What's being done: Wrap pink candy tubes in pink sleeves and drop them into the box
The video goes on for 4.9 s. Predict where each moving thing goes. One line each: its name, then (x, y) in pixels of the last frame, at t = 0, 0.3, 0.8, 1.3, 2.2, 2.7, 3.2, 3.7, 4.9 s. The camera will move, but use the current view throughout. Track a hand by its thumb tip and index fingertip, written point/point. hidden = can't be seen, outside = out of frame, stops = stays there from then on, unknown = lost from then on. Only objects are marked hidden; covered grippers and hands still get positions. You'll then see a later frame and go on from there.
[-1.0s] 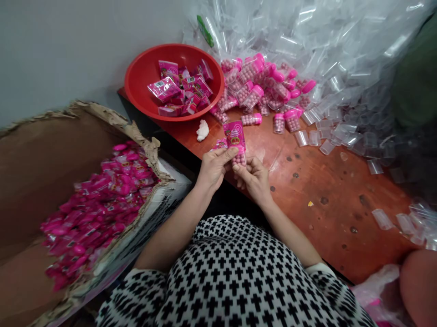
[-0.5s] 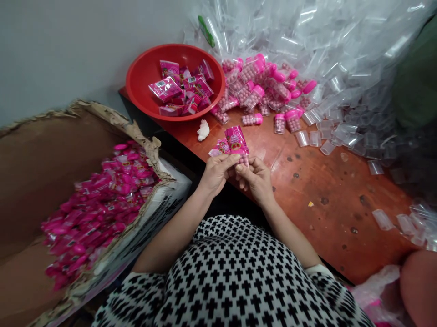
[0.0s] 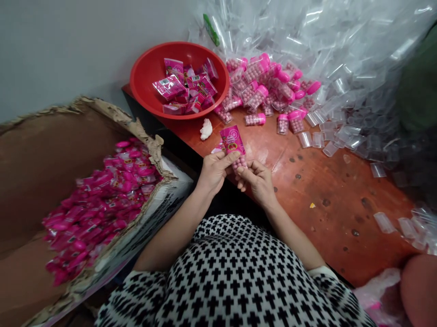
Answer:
pink-capped candy tube: (238, 160) (237, 159) (101, 157) hidden hidden hidden hidden hidden hidden
pink printed sleeve: (232, 140) (235, 149) (101, 157) hidden hidden hidden hidden hidden hidden
pink-capped candy tube: (255, 119) (255, 119) (255, 119) (255, 119) (255, 119) (255, 119) (259, 125) (257, 144) (244, 156)
pink printed sleeve: hidden hidden (226, 147) (227, 147) (215, 150) (225, 146) (214, 151) (218, 146) (235, 135)
left hand: (242, 153)/(240, 158) (244, 161)/(242, 165) (132, 156)/(175, 140) (226, 150)/(227, 145) (217, 151)/(213, 156) (230, 145)/(227, 148) (217, 152)/(215, 158) (214, 138)/(216, 142) (246, 144)/(242, 148)
right hand: (236, 168)/(240, 171) (236, 169)/(243, 167) (243, 159)/(253, 159) (237, 151)/(243, 154) (232, 139)/(237, 131) (238, 132)/(240, 129) (249, 126)/(255, 124) (250, 141)/(253, 142) (237, 161)/(244, 162)

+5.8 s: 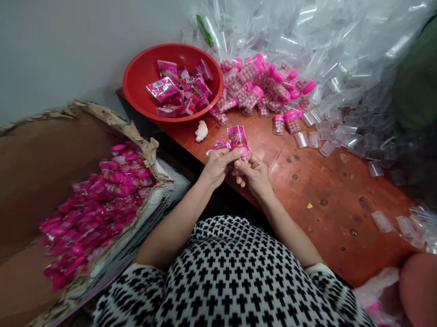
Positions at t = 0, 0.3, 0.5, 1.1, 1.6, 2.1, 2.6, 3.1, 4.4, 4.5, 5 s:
pink-capped candy tube: (242, 157) (240, 158) (238, 156) (220, 152) hidden hidden hidden hidden hidden hidden hidden
pink printed sleeve: (238, 140) (234, 141) (236, 144) (218, 151) hidden hidden hidden hidden hidden hidden hidden
pink-capped candy tube: (279, 124) (279, 124) (279, 124) (279, 124) (279, 124) (279, 124) (279, 124) (279, 124) (279, 124) (278, 122) (253, 149)
pink printed sleeve: hidden hidden hidden hidden (226, 152) (225, 151) (225, 152) (225, 152) (215, 157) (213, 157) (220, 150)
left hand: (245, 151)/(243, 160) (247, 152)/(242, 160) (245, 156)/(243, 165) (225, 164)/(224, 166) (234, 165)/(233, 156) (231, 161)/(232, 156) (210, 135)/(207, 131) (225, 154)/(218, 137) (219, 153)/(214, 156) (217, 150)/(214, 152) (212, 144)/(212, 146)
right hand: (234, 161)/(240, 164) (234, 163)/(240, 166) (235, 164)/(238, 168) (232, 168)/(240, 158) (241, 158)/(244, 162) (239, 153)/(242, 158) (238, 156)/(241, 160) (240, 154)/(244, 159) (252, 135)/(255, 131) (268, 125)/(274, 125) (251, 151)/(256, 152)

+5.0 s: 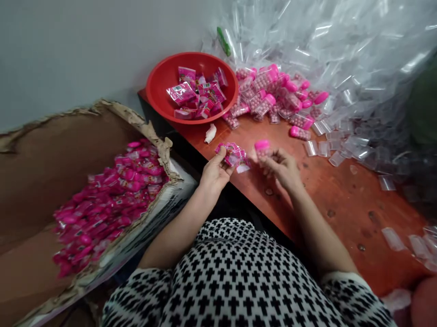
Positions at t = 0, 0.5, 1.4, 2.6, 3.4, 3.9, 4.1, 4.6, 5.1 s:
pink-capped candy tube: (263, 154) (245, 168) (246, 165) (248, 161) (250, 163) (247, 166) (250, 167) stops
pink printed sleeve: (231, 153) (236, 154) (239, 146) (246, 138) (246, 140) (245, 141) (246, 145) stops
left hand: (224, 147)/(224, 149) (230, 146)/(231, 149) (247, 150)/(244, 156) (254, 151)/(252, 156) (252, 153)/(251, 159) (251, 155)/(247, 165) (255, 159)/(252, 163) (253, 156)/(251, 164) (248, 155)/(251, 163)
right hand: (262, 156)/(266, 157) (242, 175)/(251, 175) (244, 173)/(251, 171) (245, 166)/(251, 166) (247, 169)/(252, 169) (248, 168)/(251, 171) (246, 170)/(252, 171) (250, 170)/(254, 172) (251, 171)/(254, 172)

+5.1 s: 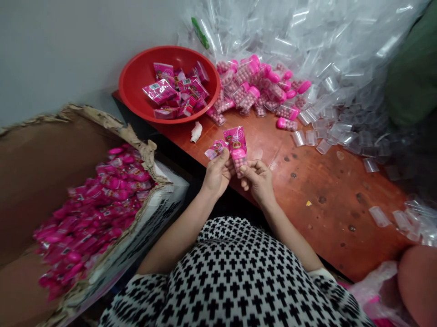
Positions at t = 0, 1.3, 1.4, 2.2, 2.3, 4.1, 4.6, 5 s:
left hand: (235, 150)/(239, 158) (237, 154)/(241, 152) (236, 154)/(240, 153) (233, 150)/(235, 154) (232, 150)/(233, 154) (232, 157)/(234, 160) (231, 159)/(233, 163) (231, 162)/(232, 166)
right hand: (240, 166)/(244, 168) (248, 163)/(244, 164) (248, 163)/(244, 165) (246, 164)/(241, 167) (247, 164)/(242, 166) (244, 166)/(240, 165) stops

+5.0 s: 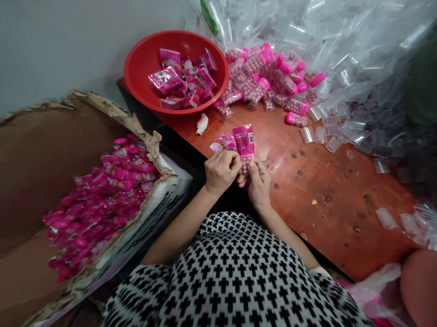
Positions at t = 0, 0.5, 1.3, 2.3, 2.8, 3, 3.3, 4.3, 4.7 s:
pink-capped candy tube: (247, 164) (246, 159) (239, 157) (182, 139) hidden hidden hidden hidden hidden
pink printed sleeve: (244, 140) (242, 138) (234, 141) (180, 139) hidden hidden hidden hidden hidden
pink-capped candy tube: (296, 119) (296, 119) (296, 119) (296, 119) (296, 119) (296, 119) (296, 119) (267, 144) (247, 158)
pink printed sleeve: hidden hidden hidden (232, 146) (232, 146) (238, 147) (245, 140) (231, 144) (235, 142)
left hand: (237, 156)/(238, 161) (236, 147)/(237, 155) (246, 149)/(243, 157) (179, 146)/(204, 145) (240, 156)/(241, 149) (241, 155)/(242, 148) unknown
right hand: (249, 161)/(244, 163) (249, 160)/(244, 161) (241, 164)/(247, 162) (242, 161)/(245, 159) (252, 160)/(252, 163) (251, 145)/(254, 142) (250, 141)/(254, 134) (273, 142)/(268, 148) (251, 161)/(248, 161)

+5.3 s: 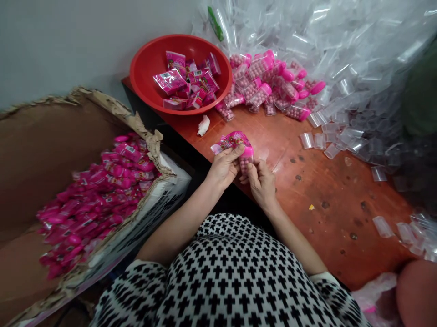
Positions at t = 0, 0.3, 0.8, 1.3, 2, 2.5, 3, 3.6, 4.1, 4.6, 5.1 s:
pink-capped candy tube: (247, 159) (247, 158) (250, 157) (248, 158) (246, 157) (126, 139) hidden hidden hidden hidden hidden
pink printed sleeve: (238, 141) (243, 135) (245, 136) (244, 141) (244, 145) (121, 140) hidden hidden hidden hidden hidden
pink printed sleeve: hidden hidden (228, 145) (228, 145) (228, 145) (228, 145) (228, 145) (236, 138) (217, 147) (211, 141) (226, 133)
left hand: (246, 144)/(244, 151) (251, 147)/(246, 155) (253, 147)/(249, 155) (252, 154)/(246, 161) (250, 154)/(248, 160) (145, 143)/(178, 136) (225, 149)/(226, 143) (230, 148)/(229, 137) (216, 151)/(215, 153) (207, 145)/(206, 145) (221, 142)/(220, 142)
right hand: (248, 164)/(245, 162) (250, 161)/(245, 163) (251, 162)/(250, 161) (250, 162)/(252, 162) (249, 167)/(251, 162) (252, 160)/(255, 160) (246, 156)/(249, 159) (234, 140)/(240, 136) (225, 148)/(224, 144) (260, 141)/(253, 135) (286, 133)/(275, 129)

